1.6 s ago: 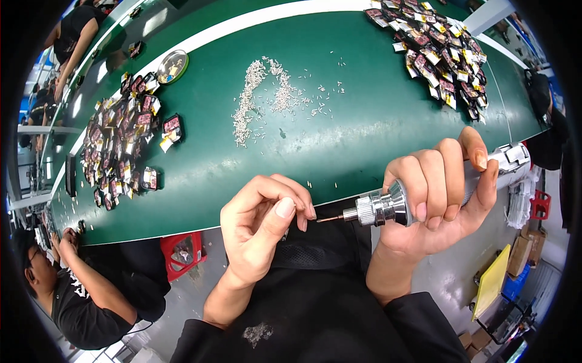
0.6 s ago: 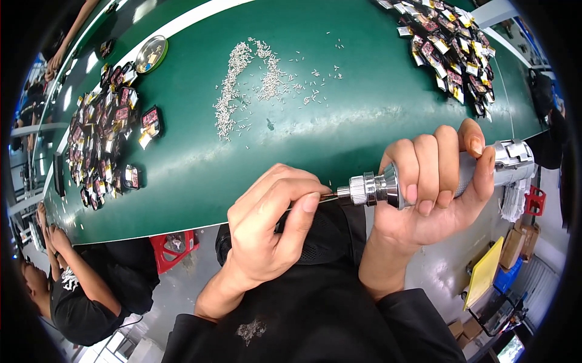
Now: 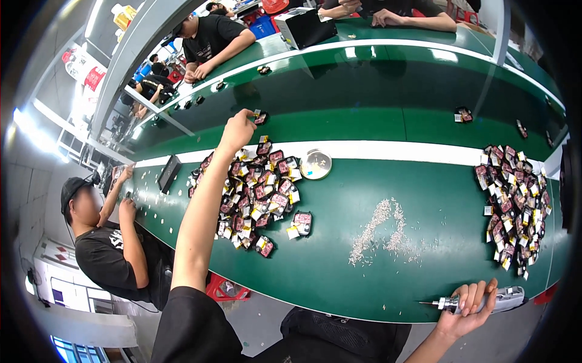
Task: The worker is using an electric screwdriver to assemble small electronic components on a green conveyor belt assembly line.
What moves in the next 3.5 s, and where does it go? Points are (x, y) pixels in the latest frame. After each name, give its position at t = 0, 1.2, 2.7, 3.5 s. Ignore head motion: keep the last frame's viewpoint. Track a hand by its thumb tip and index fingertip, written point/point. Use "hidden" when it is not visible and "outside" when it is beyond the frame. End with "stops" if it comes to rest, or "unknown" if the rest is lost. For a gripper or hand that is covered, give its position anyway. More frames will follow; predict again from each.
silver electric screwdriver: (477, 301) (464, 333) (486, 308) (489, 305)
black electronic module with battery: (261, 117) (442, 297) (442, 300) (440, 304)
left hand: (250, 122)/(252, 115) (414, 299)/(440, 288) (405, 309)/(426, 298) (407, 308)/(430, 297)
right hand: (496, 288)/(491, 288) (476, 323)/(468, 325) (520, 305)/(501, 299) (495, 301)/(482, 299)

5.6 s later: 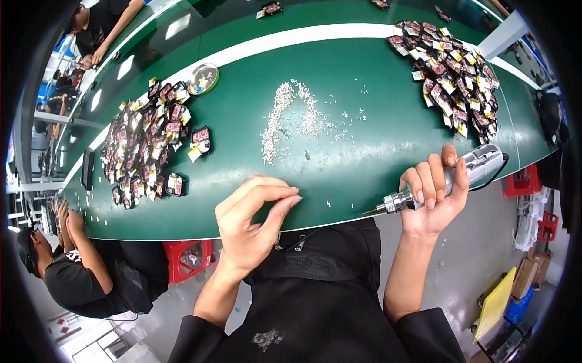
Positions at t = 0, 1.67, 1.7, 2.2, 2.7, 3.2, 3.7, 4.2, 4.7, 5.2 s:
silver electric screwdriver: (446, 181) (442, 179) (443, 179) (444, 173) (446, 174) (445, 173) (443, 174) (447, 179) (454, 221) (427, 218)
black electronic module with battery: (270, 10) (270, 10) (270, 10) (233, 9) (222, 15) (208, 28) (202, 33) (271, 22) (406, 163) (403, 178)
left hand: (292, 197)/(291, 191) (217, 58)/(222, 39) (219, 52)/(224, 35) (232, 33)/(237, 13) (218, 37)/(220, 23) (208, 49)/(208, 37) (211, 49)/(203, 37) (259, 47)/(260, 27) (366, 170)/(390, 152) (373, 186)/(389, 170)
right hand: (461, 162)/(450, 165) (457, 156)/(448, 159) (456, 158)/(447, 162) (448, 157)/(440, 162) (449, 157)/(441, 162) (448, 155)/(440, 160) (448, 157)/(440, 158) (448, 161)/(441, 163) (465, 208)/(455, 211) (416, 213)/(412, 214)

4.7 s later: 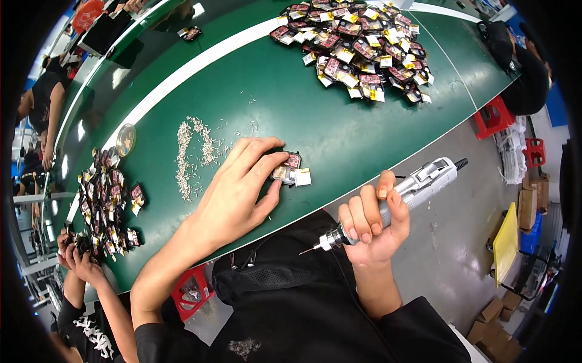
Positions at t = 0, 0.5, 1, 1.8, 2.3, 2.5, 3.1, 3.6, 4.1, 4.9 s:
silver electric screwdriver: (387, 207) (349, 214) (348, 206) (368, 152) (345, 148) (356, 147) (353, 160) (346, 162) (353, 170) (311, 244)
black electronic module with battery: (291, 169) (304, 182) (309, 185) (310, 185) (307, 186) (310, 192) hidden hidden hidden hidden
left hand: (275, 182)/(288, 157) (289, 194)/(297, 174) (291, 219)/(294, 188) (287, 211)/(298, 187) (285, 212)/(296, 187) (293, 224)/(298, 194) (102, 213)/(89, 200) (176, 169)/(174, 160) (170, 206)/(168, 208) (224, 262)/(237, 263)
right hand: (397, 188)/(385, 195) (334, 212)/(330, 213) (334, 204)/(326, 208) (418, 112)/(379, 127) (364, 130)/(347, 141) (360, 144)/(357, 142) (358, 141)/(348, 143) (349, 141)/(340, 147) (354, 148)/(345, 155) (376, 203)/(340, 209)

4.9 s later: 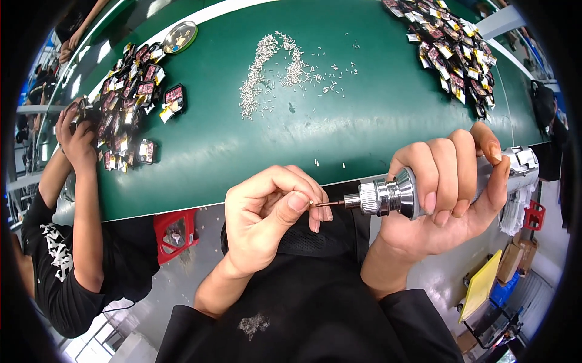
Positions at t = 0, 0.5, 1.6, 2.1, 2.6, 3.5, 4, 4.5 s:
silver electric screwdriver: (441, 187) (443, 183) (451, 151) (447, 162) (449, 167) (448, 143) (438, 135) (447, 138)
black electronic module with battery: outside outside outside outside outside outside (145, 20) (163, 9)
left hand: (302, 194)/(312, 201) (319, 193)/(317, 199) (349, 172)/(345, 157) (336, 173)/(346, 179) (339, 173)/(340, 176) (185, 73)/(190, 58) (142, 28)/(144, 21) (161, 17)/(163, 6)
right hand: (511, 161)/(495, 154) (504, 160)/(489, 156) (493, 131)/(485, 124) (498, 141)/(486, 135) (504, 148)/(489, 142) (465, 125)/(457, 126) (444, 115)/(436, 119) (448, 117)/(440, 120)

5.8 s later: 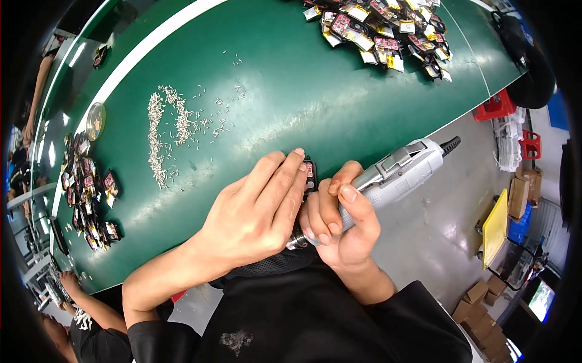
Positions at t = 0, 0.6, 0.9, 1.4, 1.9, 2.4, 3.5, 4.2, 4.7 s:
silver electric screwdriver: (368, 189) (408, 136) (392, 136) (392, 126) (380, 145) (366, 147) (365, 160) (320, 265) (332, 244)
left hand: (284, 197)/(295, 166) (282, 204)/(297, 172) (286, 203)/(299, 171) (286, 207)/(296, 170) (81, 208)/(67, 196) (155, 165)/(148, 155) (159, 186)/(157, 182) (220, 263)/(236, 259) (246, 240)/(245, 242)
right hand: (351, 185)/(343, 187) (476, 102)/(421, 106) (449, 102)/(399, 117) (394, 127)/(371, 125) (388, 118)/(373, 121) (370, 122)/(357, 129) (374, 124)/(359, 134) (427, 245)/(372, 258) (417, 217)/(368, 224)

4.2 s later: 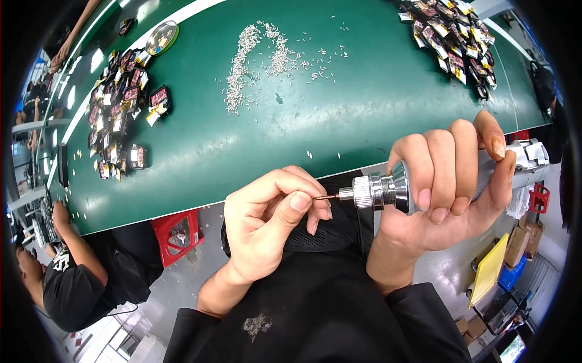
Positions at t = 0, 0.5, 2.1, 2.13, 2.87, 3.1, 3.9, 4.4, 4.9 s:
silver electric screwdriver: (446, 181) (449, 169) (444, 130) (438, 134) (427, 169) (438, 161) (461, 174) (490, 161) (476, 116)
black electronic module with battery: (126, 25) (126, 25) (350, 59) (360, 79) (423, 122) (415, 122) (407, 122) (407, 124) (402, 118)
left hand: (305, 195)/(320, 197) (326, 183)/(325, 185) (327, 93)/(339, 59) (332, 113)/(348, 79) (362, 151)/(385, 128) (358, 157)/(378, 127) (368, 172)/(373, 136) (369, 160)/(370, 137) (367, 162)/(367, 139)
right hand: (517, 157)/(501, 151) (505, 148)/(486, 143) (461, 124)/(454, 129) (453, 123)/(446, 128) (408, 160)/(402, 159) (420, 162)/(415, 161) (414, 168)/(417, 170) (484, 154)/(473, 154) (525, 107)/(494, 106)

